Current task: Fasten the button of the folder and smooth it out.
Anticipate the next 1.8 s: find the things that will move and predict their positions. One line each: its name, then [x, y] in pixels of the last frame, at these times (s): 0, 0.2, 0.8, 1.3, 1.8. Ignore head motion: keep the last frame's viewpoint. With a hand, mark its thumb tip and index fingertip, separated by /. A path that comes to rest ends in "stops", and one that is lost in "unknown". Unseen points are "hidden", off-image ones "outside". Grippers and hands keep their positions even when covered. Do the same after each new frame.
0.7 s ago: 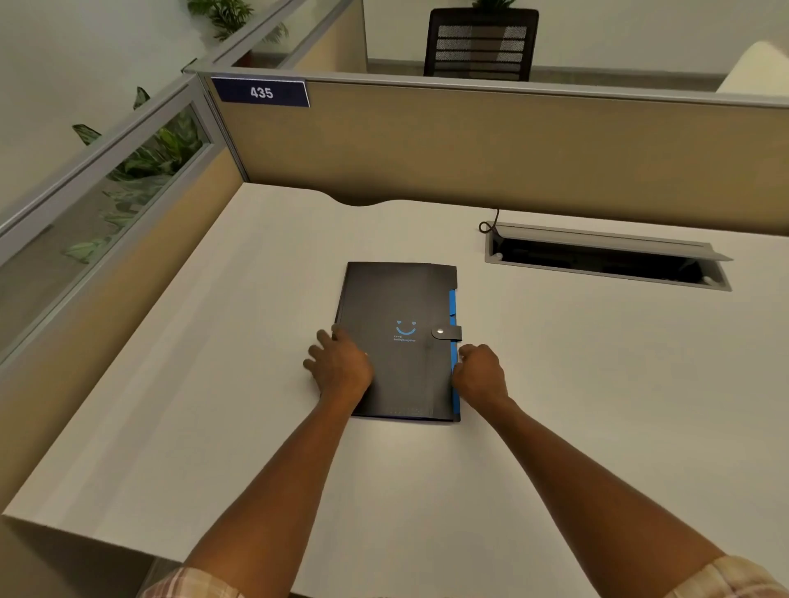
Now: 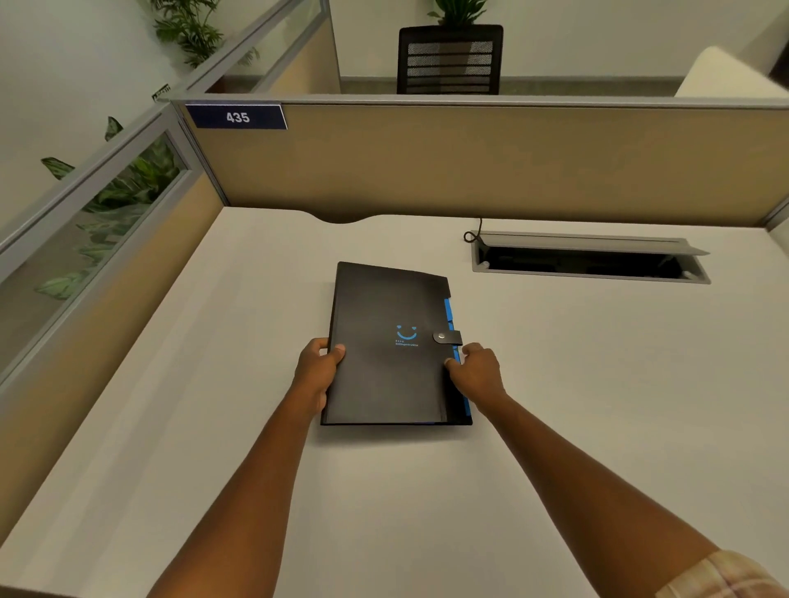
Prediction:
black folder with blue smiley: [394, 345] [397, 322] [408, 275] stops
left hand: [341, 344]/[336, 341] [344, 318]/[338, 313] [363, 271]/[352, 270] [391, 272]/[379, 257] [408, 286]/[395, 265]
right hand: [450, 358]/[465, 352] [455, 333]/[469, 319] [454, 287]/[464, 270] [442, 283]/[451, 264] [430, 293]/[448, 270]

